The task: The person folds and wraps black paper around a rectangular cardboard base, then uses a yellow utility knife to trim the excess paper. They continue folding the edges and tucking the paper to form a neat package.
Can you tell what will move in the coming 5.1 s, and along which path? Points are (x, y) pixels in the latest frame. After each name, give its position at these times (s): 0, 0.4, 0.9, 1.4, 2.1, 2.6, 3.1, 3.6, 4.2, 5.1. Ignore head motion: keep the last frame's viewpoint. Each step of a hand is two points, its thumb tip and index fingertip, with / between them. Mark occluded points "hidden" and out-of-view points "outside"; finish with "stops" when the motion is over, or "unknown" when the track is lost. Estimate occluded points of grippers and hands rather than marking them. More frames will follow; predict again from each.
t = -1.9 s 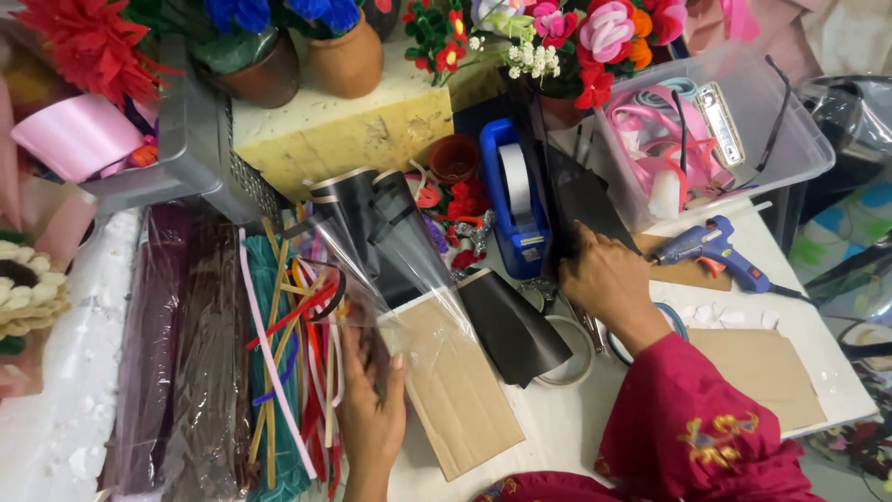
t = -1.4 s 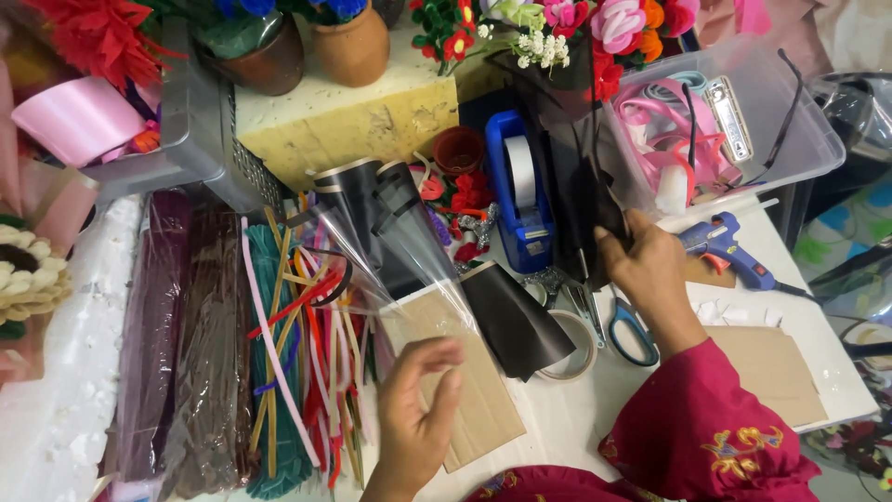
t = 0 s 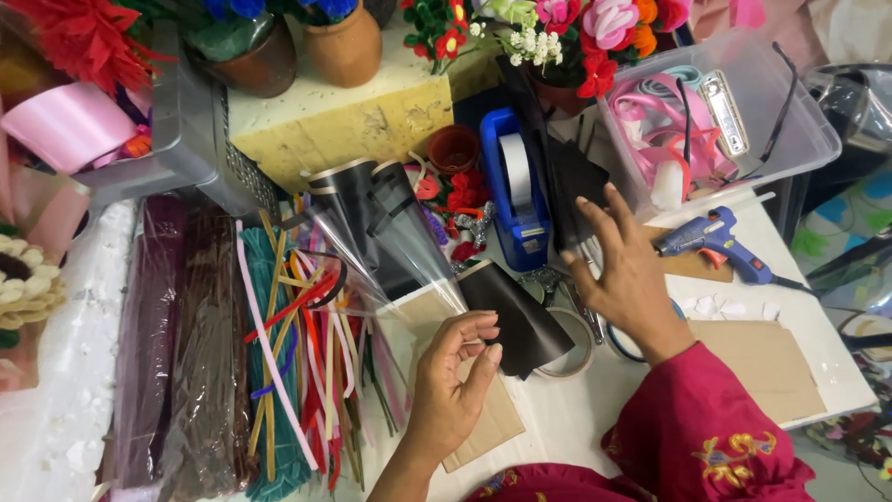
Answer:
black wrapping sheet with gold edge: hidden hidden hidden hidden (549, 149) (485, 199) (450, 277) (454, 286) (443, 197) (452, 226)
black wrapping sheet with gold edge: hidden hidden hidden hidden hidden hidden hidden hidden (540, 170) (518, 223)
left hand: (496, 348)/(496, 320) (487, 350)/(486, 320) (486, 352)/(487, 324) (480, 353)/(479, 324) (474, 349)/(475, 321) (447, 341)/(466, 297) (455, 346)/(452, 321) (441, 336)/(424, 289) (467, 287)/(465, 259) (492, 259)/(486, 240)
right hand: (569, 254)/(581, 202) (586, 228)/(594, 182) (582, 262)/(561, 238) (552, 256)/(577, 234) (584, 224)/(585, 228) (516, 321)/(499, 314) (523, 320)/(526, 279) (603, 247)/(641, 208) (541, 265)/(570, 204) (538, 339)/(486, 275)

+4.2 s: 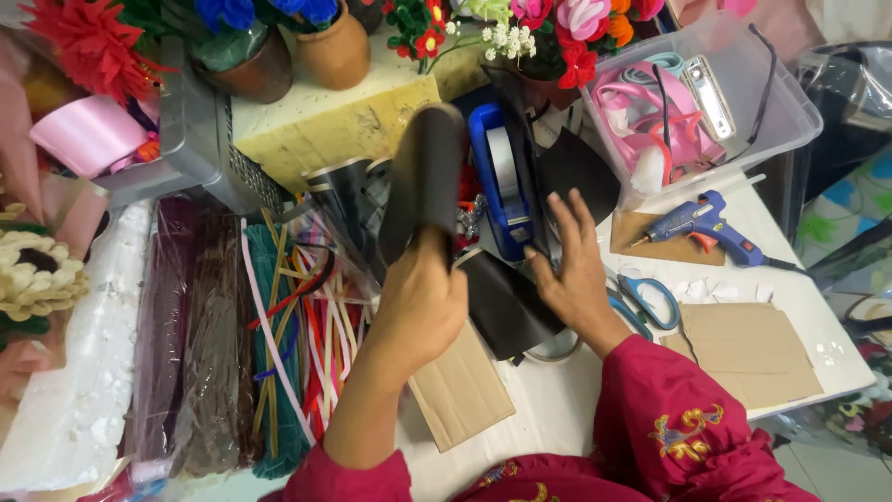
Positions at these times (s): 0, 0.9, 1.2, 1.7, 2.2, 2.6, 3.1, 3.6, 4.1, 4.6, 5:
black wrapping sheet with gold edge: (425, 188) (435, 215) (432, 226) (392, 205) (389, 216) hidden hidden hidden hidden hidden hidden
black wrapping sheet with gold edge: (523, 160) (499, 210) (493, 227) (465, 256) (467, 261) (559, 157) (545, 179) hidden hidden hidden hidden
clear cellophane sheet with black border: hidden hidden hidden hidden (582, 104) (694, 80) (660, 85) (540, 130) (515, 115) (522, 148) (478, 153)
black paper square: (578, 174) (578, 174) (578, 174) (583, 172) (558, 145) (623, 130) (591, 154) (549, 184) (545, 172) (581, 173) (576, 187)
black paper square: hidden hidden hidden hidden hidden hidden hidden hidden hidden (488, 228) (498, 328)
left hand: (450, 272)/(449, 246) (471, 244)/(471, 229) (455, 248)/(474, 257) (438, 273)/(452, 290) (447, 245)/(427, 211) (559, 157)/(551, 98) (542, 177)/(498, 118) (506, 178)/(502, 172) (501, 204)/(517, 208) (456, 267)/(471, 257) (436, 364)/(458, 339)
right hand: (529, 253)/(552, 192) (522, 322)/(469, 260) (486, 358)/(459, 303) (521, 181)/(549, 164) (572, 158)/(567, 159) (658, 162)/(651, 165) (630, 181)/(622, 184) (525, 230)/(523, 205) (526, 228)/(511, 192) (542, 206)/(556, 169) (530, 284)/(512, 257)

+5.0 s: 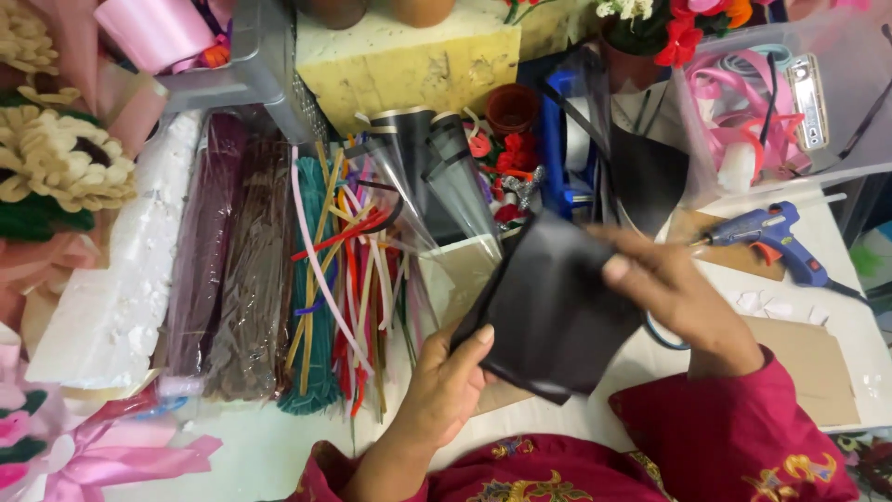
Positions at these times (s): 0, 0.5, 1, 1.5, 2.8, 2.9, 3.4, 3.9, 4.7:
cardboard bouquet base with black and clear wrap: (454, 247) (448, 251) (455, 252) (468, 279) (459, 275) (467, 262) stops
black paper square: (537, 356) (599, 250) (625, 220) (624, 252) (669, 262) stops
black paper square: (560, 304) (655, 196) (646, 202) (650, 168) (556, 334) (560, 332) (572, 320) (520, 296) (505, 298)
left hand: (492, 330)/(512, 308) (452, 332)/(421, 289) (473, 324)/(412, 275) (465, 349)/(418, 294) (469, 351)/(412, 296) (464, 337)/(421, 295) (510, 332)/(481, 276) (486, 328)/(488, 312) (502, 349)/(479, 279)
right hand: (609, 264)/(583, 234) (688, 198)/(684, 189) (678, 210)/(684, 213) (711, 174)/(725, 149) (527, 288)/(537, 263) (535, 290)/(539, 260) (571, 273)/(556, 250) (564, 288)/(550, 279) (527, 343)/(527, 281)

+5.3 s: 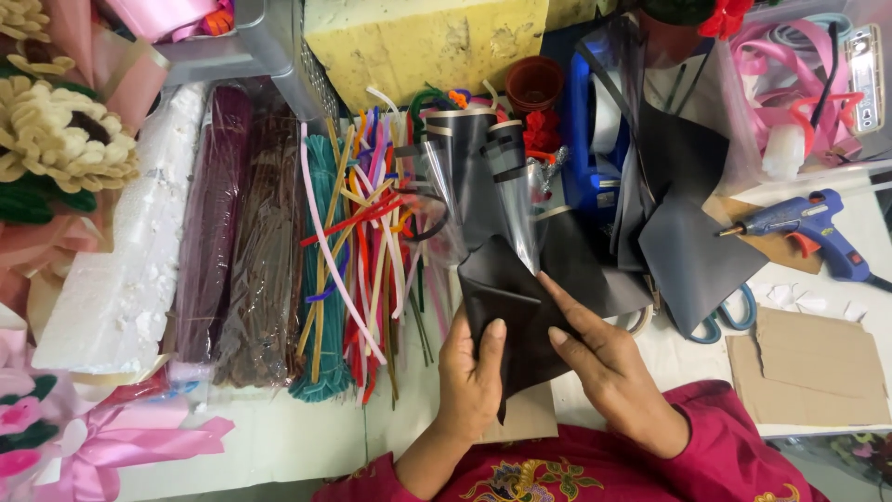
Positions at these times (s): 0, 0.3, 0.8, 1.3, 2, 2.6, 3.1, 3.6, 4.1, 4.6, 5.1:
cardboard bouquet base with black and clear wrap: (491, 244) (491, 244) (491, 244) (491, 244) (491, 244) (491, 244) (473, 261) (471, 261) (470, 263) (476, 265) (500, 265)
black paper square: (510, 314) (491, 302) (479, 296) (468, 294) (472, 305) (502, 257) (489, 263) (488, 267) (492, 274) (497, 275) (513, 269)
left hand: (498, 322)/(500, 286) (472, 325)/(465, 287) (473, 317)/(474, 285) (475, 319)/(467, 279) (480, 338)/(491, 304) (470, 296)/(480, 262) (472, 297)/(462, 290) (482, 303)/(483, 284) (492, 302)/(424, 271) (509, 295)/(426, 247) (515, 303)/(428, 252)
right hand: (551, 333)/(542, 278) (548, 338)/(539, 283) (532, 321)/(522, 295) (515, 348)/(518, 328) (520, 346)/(514, 322) (531, 296)/(534, 306) (513, 299)/(529, 306) (509, 303)/(510, 259) (523, 294)/(530, 289) (525, 296)/(528, 297) (537, 303)/(541, 285)

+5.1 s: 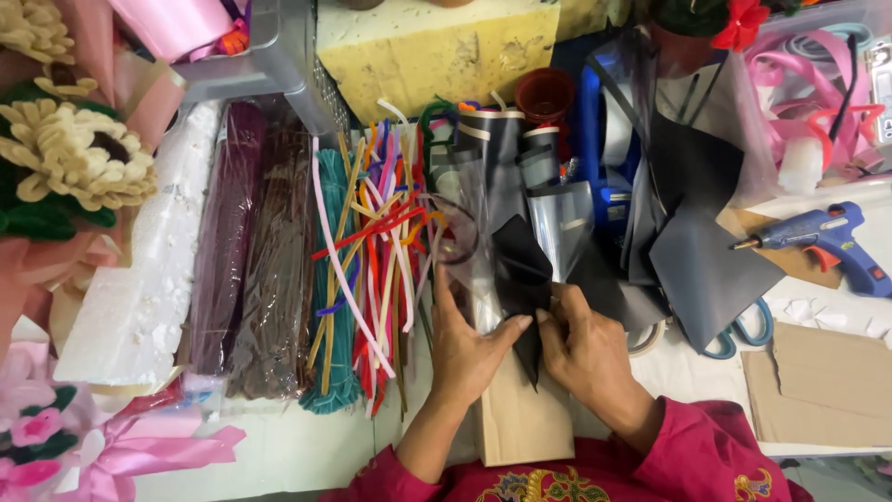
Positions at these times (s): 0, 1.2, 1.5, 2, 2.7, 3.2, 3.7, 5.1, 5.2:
cardboard bouquet base with black and clear wrap: (510, 282) (502, 278) (481, 240) (518, 255) (462, 237) (456, 227) (454, 226) (472, 225) (472, 225)
black paper square: (523, 283) (521, 358) (506, 300) (526, 312) (492, 391) (500, 297) (513, 271) (477, 290) (475, 296)
left hand: (525, 317)/(438, 265) (519, 378)/(405, 306) (469, 344)/(508, 339) (526, 372)/(424, 333) (454, 313)/(452, 277) (491, 292)/(393, 242) (444, 279)/(371, 243) (498, 315)/(507, 303) (480, 310)/(491, 326)
right hand: (547, 317)/(551, 299) (572, 367)/(553, 353) (591, 389)/(600, 364) (544, 334)/(527, 277) (548, 424)/(523, 420) (546, 277)/(533, 268) (571, 241)/(566, 240) (512, 353)/(503, 306) (509, 355)/(508, 305)

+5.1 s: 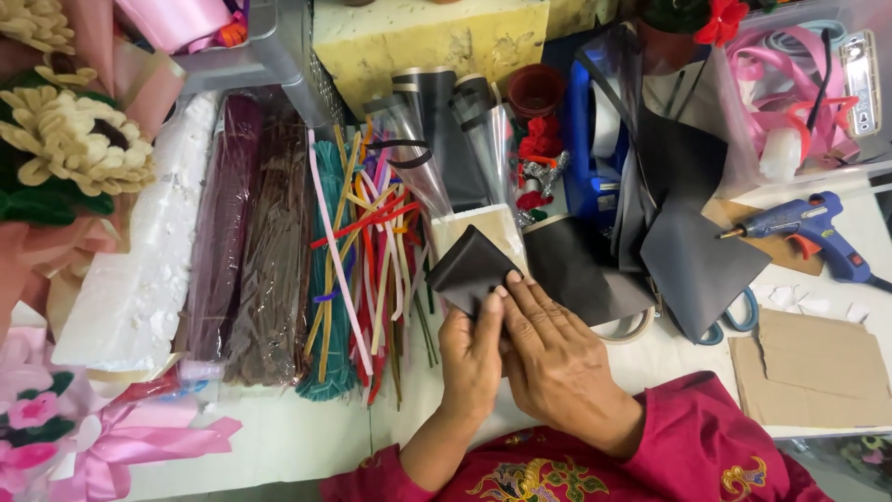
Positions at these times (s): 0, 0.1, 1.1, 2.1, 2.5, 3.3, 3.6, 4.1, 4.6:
clear cellophane sheet with black border: (616, 114) (616, 114) (616, 114) (616, 114) (616, 114) (616, 114) (616, 114) (657, 126) (640, 137)
black paper square: (683, 158) (683, 158) (683, 158) (683, 158) (683, 158) (683, 158) (683, 158) (686, 131) (678, 135)
black paper square: (700, 262) (700, 262) (700, 262) (700, 262) (700, 262) (700, 262) (700, 262) (699, 167) (681, 180)
black paper square: (474, 276) (473, 282) (481, 311) (480, 300) (477, 295) (484, 290) (489, 297) stops
left hand: (495, 301)/(504, 290) (477, 297)/(488, 313) (470, 314)/(468, 287) (476, 300)/(482, 268) (472, 295)/(466, 260) (491, 298)/(496, 263) (487, 301)/(499, 264) (502, 306)/(500, 265) (503, 305)/(498, 264)
right hand: (509, 336)/(500, 290) (506, 339)/(504, 289) (515, 336)/(533, 354) (506, 306)/(496, 277) (497, 308)/(492, 273) (507, 322)/(505, 280) (640, 323)/(630, 301) (702, 248)/(718, 204) (659, 324)/(650, 314)

